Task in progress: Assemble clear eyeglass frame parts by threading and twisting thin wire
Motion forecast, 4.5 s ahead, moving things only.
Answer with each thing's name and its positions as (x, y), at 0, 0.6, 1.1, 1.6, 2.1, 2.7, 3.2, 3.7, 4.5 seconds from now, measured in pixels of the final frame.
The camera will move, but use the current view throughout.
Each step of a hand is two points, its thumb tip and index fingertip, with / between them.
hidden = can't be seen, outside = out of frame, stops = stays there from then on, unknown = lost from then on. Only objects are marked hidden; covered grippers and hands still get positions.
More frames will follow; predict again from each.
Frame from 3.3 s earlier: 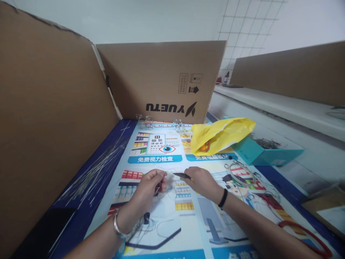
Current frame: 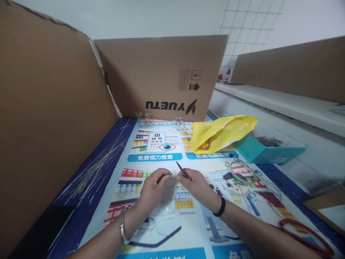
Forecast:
needle-nose pliers with yellow handles: (185, 174) (186, 174) (186, 173) (185, 175) (184, 177) stops
left hand: (169, 175)/(171, 177) (168, 173)/(169, 176) (168, 174)/(170, 174) (168, 177)/(172, 178) (165, 171)/(168, 175) (161, 169)/(164, 172) (163, 172)/(166, 174) (167, 174)/(168, 176) (165, 170)/(169, 177)
right hand: (177, 176)/(179, 181) (178, 176)/(181, 182) (178, 175)/(180, 181) (178, 176)/(179, 182) (177, 177)/(182, 184) (183, 178)/(185, 179) (181, 181)/(184, 182) stops

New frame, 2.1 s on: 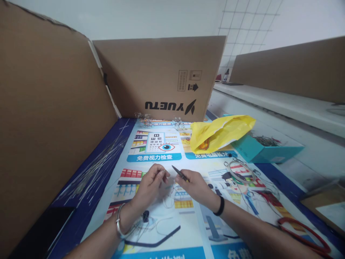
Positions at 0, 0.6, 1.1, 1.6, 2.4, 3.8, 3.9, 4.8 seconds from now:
left hand: (164, 171)/(168, 175) (160, 169)/(164, 172) (163, 172)/(165, 174) (166, 174)/(167, 176) (164, 170)/(169, 177) (171, 181)/(173, 184) (171, 182)/(174, 184) (165, 170)/(167, 177)
right hand: (176, 177)/(181, 184) (183, 178)/(184, 179) (181, 181)/(183, 182) (180, 182)/(182, 183) (180, 180)/(183, 183) (171, 179)/(174, 183) (171, 179)/(174, 183) (178, 178)/(183, 182)

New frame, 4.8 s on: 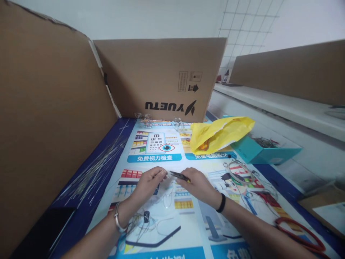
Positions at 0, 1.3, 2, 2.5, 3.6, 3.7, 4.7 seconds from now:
left hand: (165, 171)/(168, 178) (161, 170)/(164, 174) (164, 171)/(166, 177) (166, 174)/(167, 179) (165, 175)/(166, 180) (165, 176)/(167, 180) (170, 178)/(165, 179)
right hand: (178, 179)/(183, 183) (178, 179)/(182, 182) (176, 179)/(178, 184) (174, 184)/(176, 187) (179, 182)/(182, 183) stops

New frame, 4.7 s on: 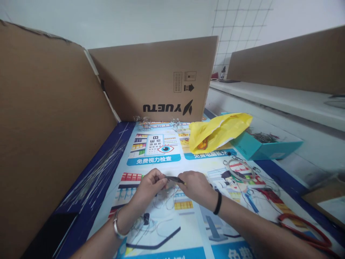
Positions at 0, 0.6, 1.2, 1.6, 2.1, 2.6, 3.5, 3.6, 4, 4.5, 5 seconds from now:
needle-nose pliers with yellow handles: (180, 180) (180, 178) (180, 178) (180, 177) (180, 177) (180, 176) (177, 178) (178, 177) (180, 174) stops
thin wire eyeglass frame piece: (168, 183) (168, 182) (166, 181) (168, 181) (169, 182) (169, 181) (168, 181) (168, 181) (167, 178) (165, 179) (166, 176)
left hand: (168, 179)/(163, 181) (168, 179)/(163, 180) (165, 175)/(163, 180) (168, 178)/(169, 179) (168, 181)/(172, 181) (167, 175)/(173, 180) (170, 180)/(174, 178) (169, 179)/(174, 176) (162, 171)/(167, 170) (156, 166)/(169, 173) (163, 172)/(166, 173)
right hand: (178, 182)/(182, 184) (182, 181)/(183, 182) (181, 180)/(183, 181) (182, 179)/(183, 180) (182, 179)/(183, 181) (182, 178)/(183, 179) (180, 179)/(180, 181) (179, 178)/(181, 180) (181, 175)/(183, 177) (183, 172)/(185, 175) (185, 172)/(186, 175)

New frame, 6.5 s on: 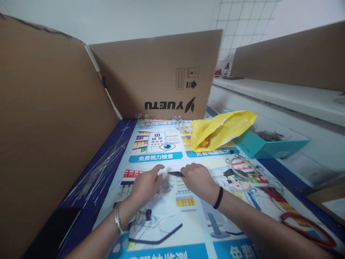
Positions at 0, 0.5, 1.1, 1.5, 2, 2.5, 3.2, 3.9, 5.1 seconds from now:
needle-nose pliers with yellow handles: (181, 174) (184, 168) (181, 174) (182, 172) (184, 170) (185, 171) (187, 174) (186, 173) (184, 175)
thin wire eyeglass frame piece: (165, 177) (170, 175) (166, 181) (174, 187) (176, 186) (171, 179) (172, 180) (172, 179) (169, 180)
left hand: (161, 175)/(164, 170) (170, 171)/(170, 172) (166, 179)/(170, 175) (176, 185)/(180, 180) (177, 181)/(182, 180) (169, 172)/(172, 171) (170, 173)/(172, 177) (168, 172)/(171, 175) (170, 172)/(175, 171)
right hand: (185, 175)/(186, 177) (188, 170)/(189, 171) (184, 175)/(185, 177) (186, 174)/(186, 174) (188, 171)/(188, 172) (189, 172)/(189, 174) (196, 174)/(194, 177) (190, 173)/(191, 177) (191, 176)/(190, 179)

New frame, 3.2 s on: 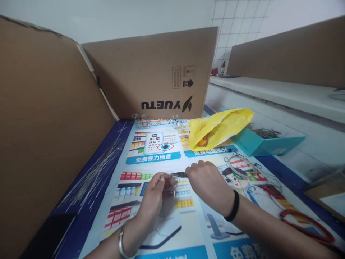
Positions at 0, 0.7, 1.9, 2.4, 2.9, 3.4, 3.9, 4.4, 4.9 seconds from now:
needle-nose pliers with yellow handles: (185, 175) (184, 174) (182, 176) (184, 174) (180, 173) (183, 174) (188, 169) stops
left hand: (167, 175)/(170, 178) (166, 174)/(169, 176) (168, 174)/(173, 173) (163, 171)/(168, 169) (159, 169)/(165, 166) (162, 172)/(170, 168) (164, 172)/(167, 169) (163, 171)/(166, 171) (163, 173)/(164, 173)
right hand: (195, 175)/(193, 178) (188, 174)/(190, 177) (189, 176)/(189, 179) (188, 173)/(189, 176) (172, 172)/(172, 177) (175, 175)/(174, 178) (177, 176)/(179, 172) (178, 170)/(179, 171) (176, 170)/(177, 173)

